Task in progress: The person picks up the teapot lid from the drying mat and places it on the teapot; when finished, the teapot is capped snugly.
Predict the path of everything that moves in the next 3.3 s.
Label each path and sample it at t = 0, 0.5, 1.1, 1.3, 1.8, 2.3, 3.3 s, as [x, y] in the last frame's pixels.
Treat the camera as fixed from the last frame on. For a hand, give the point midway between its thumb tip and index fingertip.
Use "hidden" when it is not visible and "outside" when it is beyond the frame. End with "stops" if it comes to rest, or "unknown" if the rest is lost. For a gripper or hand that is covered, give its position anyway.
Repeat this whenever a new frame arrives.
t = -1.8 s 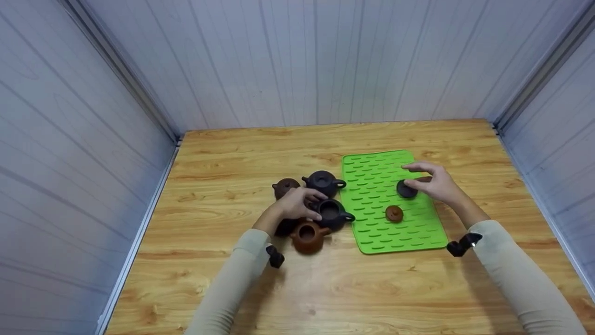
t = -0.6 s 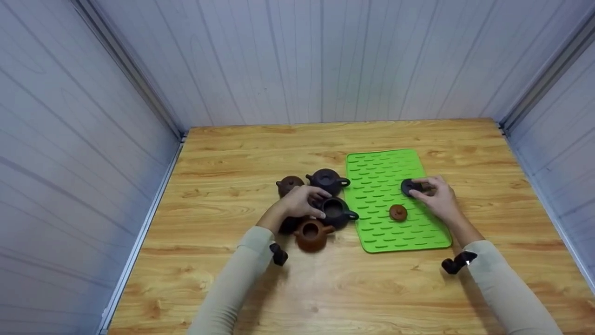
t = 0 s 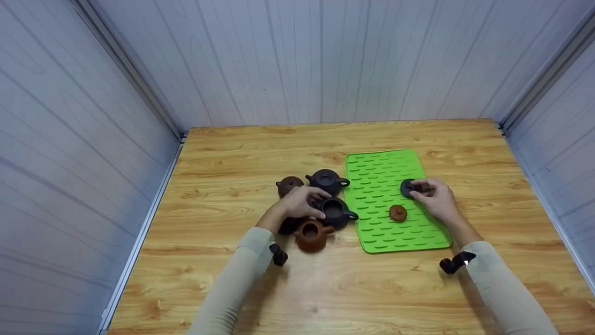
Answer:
black teapot lid: [410, 188] [409, 189] [409, 189] [409, 189] [409, 189] [408, 190] [392, 192]
right hand: [408, 187] [407, 186] [407, 185] [407, 185] [407, 185] [406, 187] [387, 189]

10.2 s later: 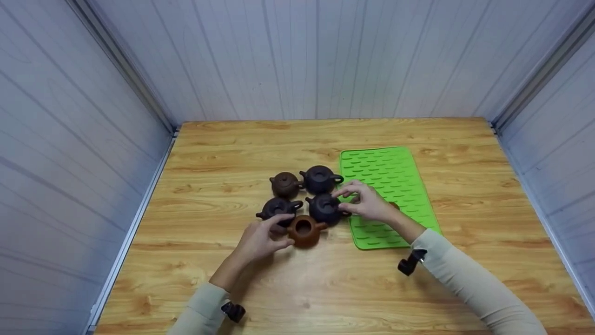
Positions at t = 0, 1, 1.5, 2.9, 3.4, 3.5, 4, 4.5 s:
reddish-brown teapot lid: [391, 207] [391, 207] [390, 209] [391, 210] [393, 208] [392, 208] [385, 209] [373, 207]
right hand: [332, 201] [374, 196] [384, 204] [387, 207] [389, 204] [389, 203] [381, 206] [368, 205]

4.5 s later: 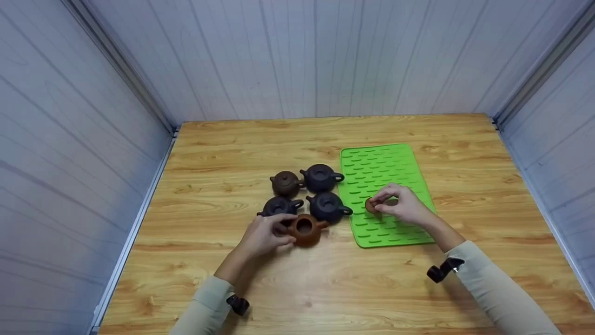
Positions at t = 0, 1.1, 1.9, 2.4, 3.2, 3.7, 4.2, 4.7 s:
reddish-brown teapot lid: [374, 206] [339, 206] [318, 212] [307, 218] [303, 226] stops
right hand: [369, 204] [335, 204] [315, 210] [304, 216] [301, 224] stops

